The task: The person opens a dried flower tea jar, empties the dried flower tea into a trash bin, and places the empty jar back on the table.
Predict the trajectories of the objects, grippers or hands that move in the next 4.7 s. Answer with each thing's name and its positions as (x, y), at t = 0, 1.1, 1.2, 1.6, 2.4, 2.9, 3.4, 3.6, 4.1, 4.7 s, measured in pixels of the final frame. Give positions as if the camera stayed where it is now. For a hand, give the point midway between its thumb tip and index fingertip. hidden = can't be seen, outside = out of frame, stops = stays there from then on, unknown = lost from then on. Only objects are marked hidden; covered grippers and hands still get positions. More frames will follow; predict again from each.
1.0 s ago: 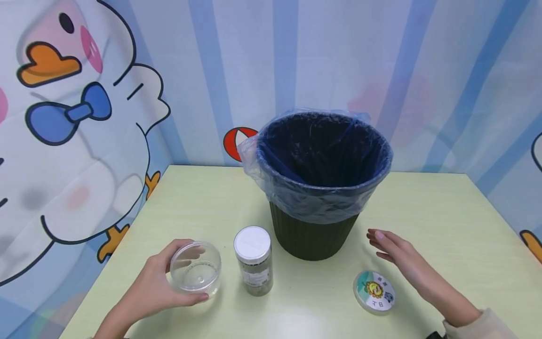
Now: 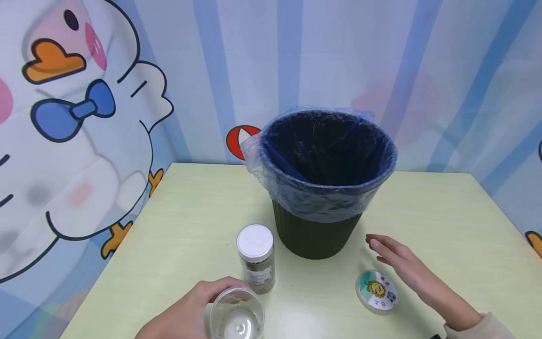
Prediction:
small clear plastic tub: (237, 317) (307, 307) (312, 304) (325, 296) (333, 288) (333, 290) stops
left hand: (247, 302) (308, 295) (313, 294) (325, 285) (332, 279) (330, 280) (329, 282) (326, 280) (307, 283) (279, 295)

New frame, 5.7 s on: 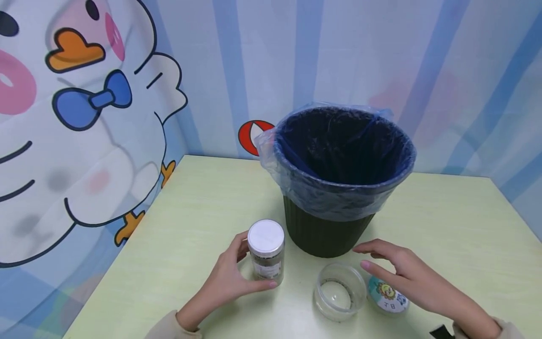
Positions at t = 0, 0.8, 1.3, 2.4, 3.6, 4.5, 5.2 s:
clear tea jar with floral label: (267, 261) (270, 261) (282, 261) (288, 265) stops
white screw lid: (266, 237) (272, 241) (300, 251) (329, 265) (331, 261) (331, 260) (334, 258)
left hand: (267, 249) (278, 251) (291, 255) (296, 257) stops
right hand: (350, 249) (327, 248) (311, 241) (311, 256) (313, 254) (313, 253) (318, 258)

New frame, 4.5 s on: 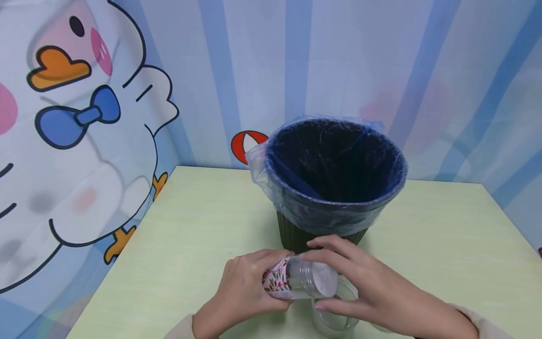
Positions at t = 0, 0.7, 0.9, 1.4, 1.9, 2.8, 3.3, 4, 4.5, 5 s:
clear tea jar with floral label: (284, 278) (284, 277) (283, 277) (284, 275) (282, 274) (278, 272) (273, 272) (271, 274) stops
white screw lid: (324, 279) (326, 276) (325, 276) (327, 275) (337, 272) (378, 289) (389, 307) (383, 331) outside outside
left hand: (291, 270) (291, 269) (291, 268) (291, 268) (291, 268) (282, 266) (279, 268) (277, 272) (276, 272) unknown
right hand: (305, 270) (311, 275) (305, 267) (310, 268) (321, 274) (353, 281) (365, 298) (361, 319) (352, 330) (344, 333)

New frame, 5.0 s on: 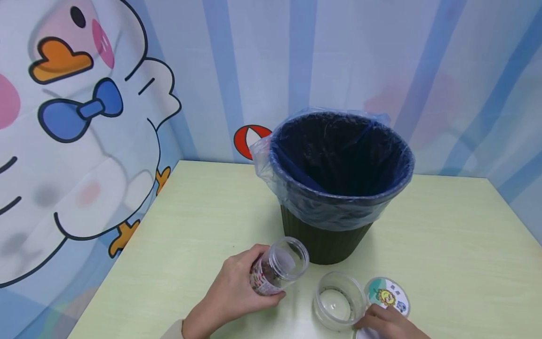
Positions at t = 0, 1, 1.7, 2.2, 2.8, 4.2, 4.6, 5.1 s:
clear tea jar with floral label: (273, 269) (269, 269) (266, 266) (264, 264) (263, 261) (244, 240) (238, 233) (233, 213)
right hand: (348, 326) (362, 319) (386, 270) (404, 188) (398, 140) (388, 139) stops

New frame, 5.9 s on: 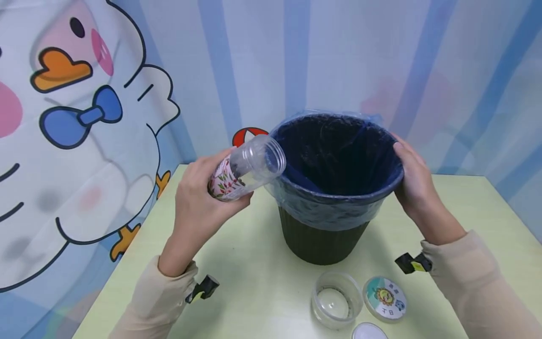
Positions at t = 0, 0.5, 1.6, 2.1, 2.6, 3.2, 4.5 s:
clear tea jar with floral label: (236, 173) (242, 159) (254, 140) (257, 137) (261, 133) (266, 133) (277, 131)
left hand: (245, 172) (249, 158) (258, 139) (263, 133) (266, 128) (269, 125) (284, 123)

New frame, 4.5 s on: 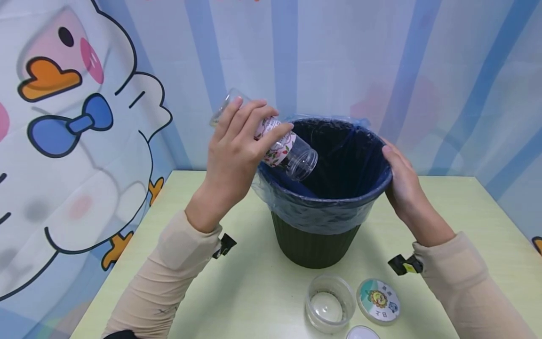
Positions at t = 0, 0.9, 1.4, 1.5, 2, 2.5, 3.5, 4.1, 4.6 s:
clear tea jar with floral label: (266, 136) (265, 135) (264, 135) (264, 134) (263, 132) (263, 133) (256, 136) (251, 142) (238, 144)
left hand: (273, 128) (274, 130) (275, 131) (275, 130) (278, 130) (276, 128) (263, 127) (254, 129) (241, 144)

